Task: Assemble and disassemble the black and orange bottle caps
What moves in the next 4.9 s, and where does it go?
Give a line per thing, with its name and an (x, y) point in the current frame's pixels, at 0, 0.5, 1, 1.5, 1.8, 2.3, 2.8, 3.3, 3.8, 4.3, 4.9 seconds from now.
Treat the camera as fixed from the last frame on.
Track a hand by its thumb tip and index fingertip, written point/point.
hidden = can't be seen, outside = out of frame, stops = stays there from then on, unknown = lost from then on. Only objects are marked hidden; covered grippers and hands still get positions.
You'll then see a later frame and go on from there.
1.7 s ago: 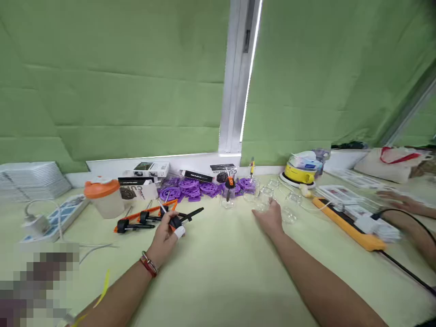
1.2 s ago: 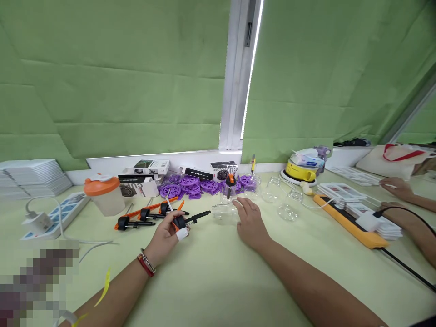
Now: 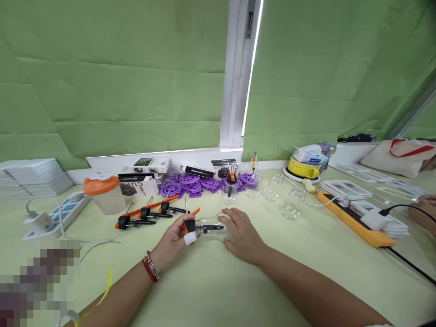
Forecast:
right hand: (230, 237)/(219, 220) (227, 240)/(224, 212) (227, 231)/(227, 210) (228, 232)/(223, 207) (229, 219)/(221, 209) (229, 217)/(221, 211) (228, 220)/(222, 210) (227, 230)/(224, 206) (230, 218)/(220, 213) (228, 226)/(224, 208) (229, 226)/(224, 208)

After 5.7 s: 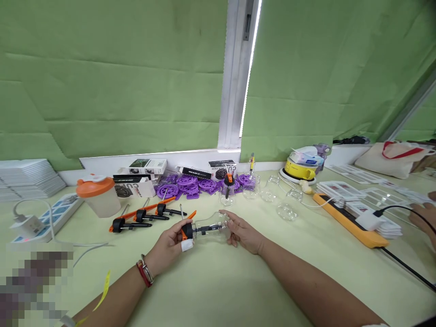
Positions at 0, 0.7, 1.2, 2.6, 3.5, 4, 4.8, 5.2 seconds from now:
right hand: (228, 221)/(220, 212) (228, 228)/(220, 213) (228, 222)/(220, 213) (226, 224)/(221, 209) (228, 221)/(218, 213) (227, 230)/(219, 211) (228, 223)/(218, 211) (226, 235)/(219, 211)

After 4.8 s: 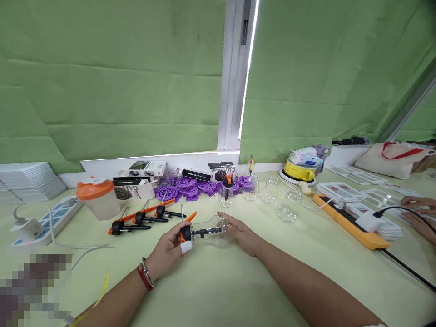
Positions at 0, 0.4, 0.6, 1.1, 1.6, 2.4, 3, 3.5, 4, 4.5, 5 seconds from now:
black and orange bottle cap with tube: (187, 233) (186, 233) (187, 234) (186, 232) (185, 232) (189, 232) (201, 188) (204, 185) stops
clear glass bottle: (211, 231) (210, 231) (210, 232) (210, 231) (209, 231) (212, 233) (203, 204) stops
black and orange bottle cap with tube: (161, 212) (161, 212) (161, 212) (161, 212) (161, 212) (161, 212) (161, 212) (166, 211) (165, 214) (170, 222) (177, 230)
clear glass bottle: (290, 207) (290, 207) (290, 207) (290, 207) (290, 207) (290, 207) (290, 207) (290, 207) (289, 206) (274, 199) (231, 224)
left hand: (193, 243)/(193, 225) (193, 242)/(192, 224) (194, 243)/(192, 224) (192, 241)/(191, 224) (191, 241)/(192, 224) (192, 241)/(189, 215) (158, 217)/(164, 203) (160, 223)/(170, 209) (164, 222)/(168, 206) (174, 229)/(178, 217) (182, 236)/(181, 223)
right hand: (227, 226)/(218, 213) (225, 237)/(218, 213) (227, 229)/(216, 216) (224, 236)/(218, 213) (223, 233)/(217, 215) (215, 254)/(217, 215) (198, 212)/(212, 207) (221, 223)/(223, 208) (272, 209)/(303, 199) (268, 209)/(285, 196) (248, 231)/(237, 210)

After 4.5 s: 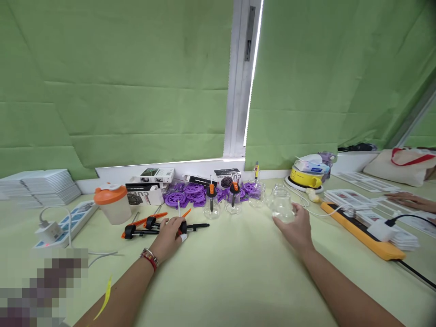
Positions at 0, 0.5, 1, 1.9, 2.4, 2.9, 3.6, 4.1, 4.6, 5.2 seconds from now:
black and orange bottle cap with tube: (181, 226) (190, 233) (192, 233) (198, 236) (197, 237) (197, 236) (197, 234) (196, 233) (194, 239) (191, 242)
clear glass bottle: (282, 205) (239, 229) (224, 232) (221, 236) (221, 237) (220, 238) (221, 236) (220, 235) (219, 241) (217, 242)
left hand: (183, 233)/(187, 222) (192, 240)/(191, 227) (196, 243)/(194, 229) (198, 244)/(199, 230) (198, 243)/(200, 230) (200, 242)/(200, 230) (198, 242)/(200, 229) (197, 239)/(198, 226) (193, 228)/(193, 226) (188, 228)/(195, 233)
right hand: (276, 216)/(292, 203) (257, 237)/(245, 216) (239, 245)/(230, 221) (236, 246)/(223, 225) (232, 250)/(227, 222) (230, 250)/(229, 222) (236, 231)/(227, 218) (230, 253)/(227, 222) (230, 255)/(225, 226) (230, 256)/(224, 232)

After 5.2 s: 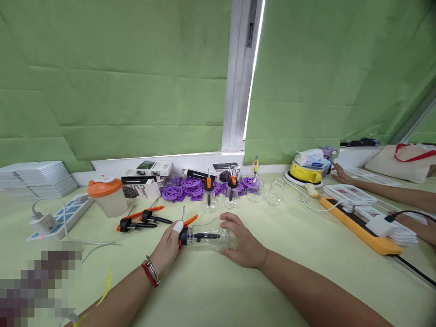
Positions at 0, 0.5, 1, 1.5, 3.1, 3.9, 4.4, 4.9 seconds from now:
right hand: (225, 250)/(220, 226) (224, 258)/(219, 225) (227, 236)/(219, 224) (225, 253)/(221, 220) (224, 245)/(222, 215) (225, 240)/(219, 217) (226, 243)/(220, 214) (225, 239)/(220, 212)

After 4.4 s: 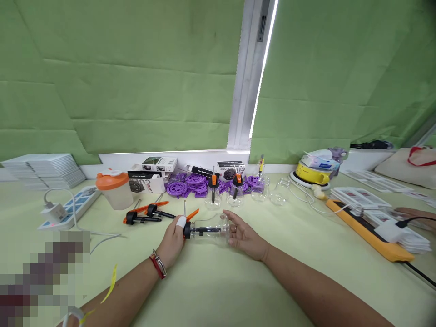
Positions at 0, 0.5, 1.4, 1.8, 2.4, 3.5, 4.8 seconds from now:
right hand: (230, 240)/(225, 211) (230, 237)/(225, 210) (231, 228)/(220, 220) (230, 235)/(221, 217) (230, 229)/(220, 219) stops

